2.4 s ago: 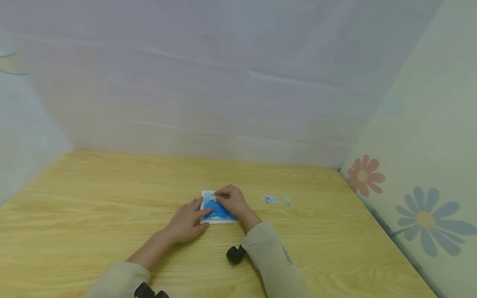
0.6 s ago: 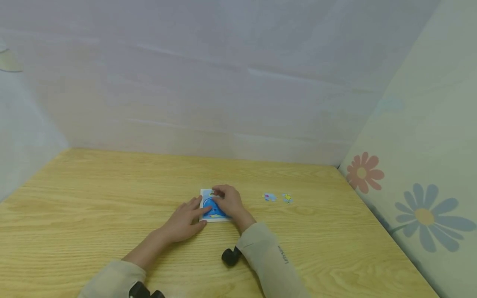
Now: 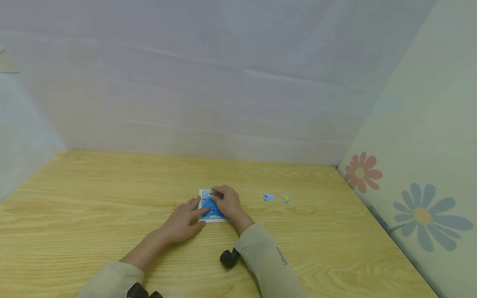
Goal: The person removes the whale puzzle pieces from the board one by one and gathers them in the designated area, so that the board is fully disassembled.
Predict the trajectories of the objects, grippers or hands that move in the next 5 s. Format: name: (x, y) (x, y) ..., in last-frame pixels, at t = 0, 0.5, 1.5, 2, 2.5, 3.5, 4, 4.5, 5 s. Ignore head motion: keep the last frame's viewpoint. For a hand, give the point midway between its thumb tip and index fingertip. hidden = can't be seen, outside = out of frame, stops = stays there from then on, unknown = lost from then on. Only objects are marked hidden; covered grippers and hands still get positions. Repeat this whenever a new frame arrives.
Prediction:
light blue corner puzzle piece with whale head edge: (206, 195) (210, 193) (237, 186) (249, 189) (251, 193) (250, 196) stops
right hand: (205, 193) (209, 190) (235, 184) (247, 187) (248, 191) (248, 193) (247, 188) (231, 199) (226, 205)

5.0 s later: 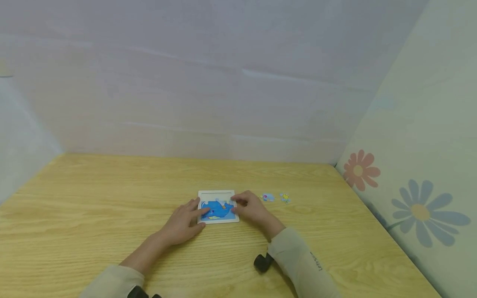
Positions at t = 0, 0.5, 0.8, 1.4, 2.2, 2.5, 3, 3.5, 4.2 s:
blue puzzle piece with whale tail: (229, 206) (228, 206) (228, 206) (228, 204) (228, 204) (229, 203) (233, 196) (258, 194) (286, 200)
left hand: (201, 217) (208, 222) (211, 225) stops
right hand: (225, 205) (224, 205) (224, 205) (225, 203) (225, 204) (225, 203) (230, 196) (255, 193) (282, 199)

